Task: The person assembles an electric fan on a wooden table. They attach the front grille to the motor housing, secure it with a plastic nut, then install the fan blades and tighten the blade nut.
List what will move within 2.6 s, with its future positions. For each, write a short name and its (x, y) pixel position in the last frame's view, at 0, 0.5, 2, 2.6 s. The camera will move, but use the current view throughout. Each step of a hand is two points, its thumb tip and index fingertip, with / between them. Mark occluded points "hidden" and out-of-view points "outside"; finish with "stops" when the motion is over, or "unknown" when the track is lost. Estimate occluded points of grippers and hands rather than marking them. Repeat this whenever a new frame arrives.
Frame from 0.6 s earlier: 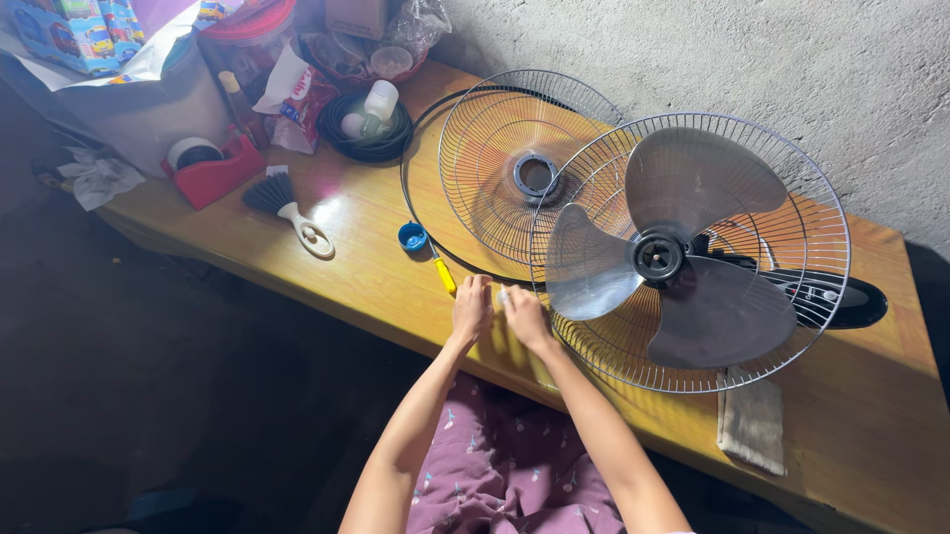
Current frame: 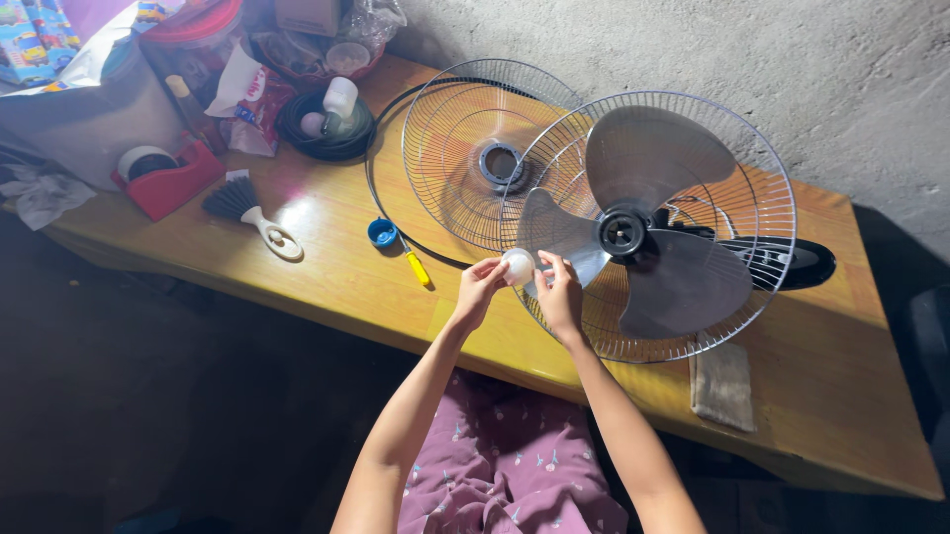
white plastic blade nut: (517, 267) (611, 256) (638, 245) (623, 241)
left hand: (505, 263)/(512, 260) (558, 258)/(563, 252) (625, 272)/(616, 214) (613, 278)/(625, 219)
right hand: (536, 271)/(538, 254) (621, 267)/(621, 250) (638, 255)/(647, 235) (622, 260)/(622, 233)

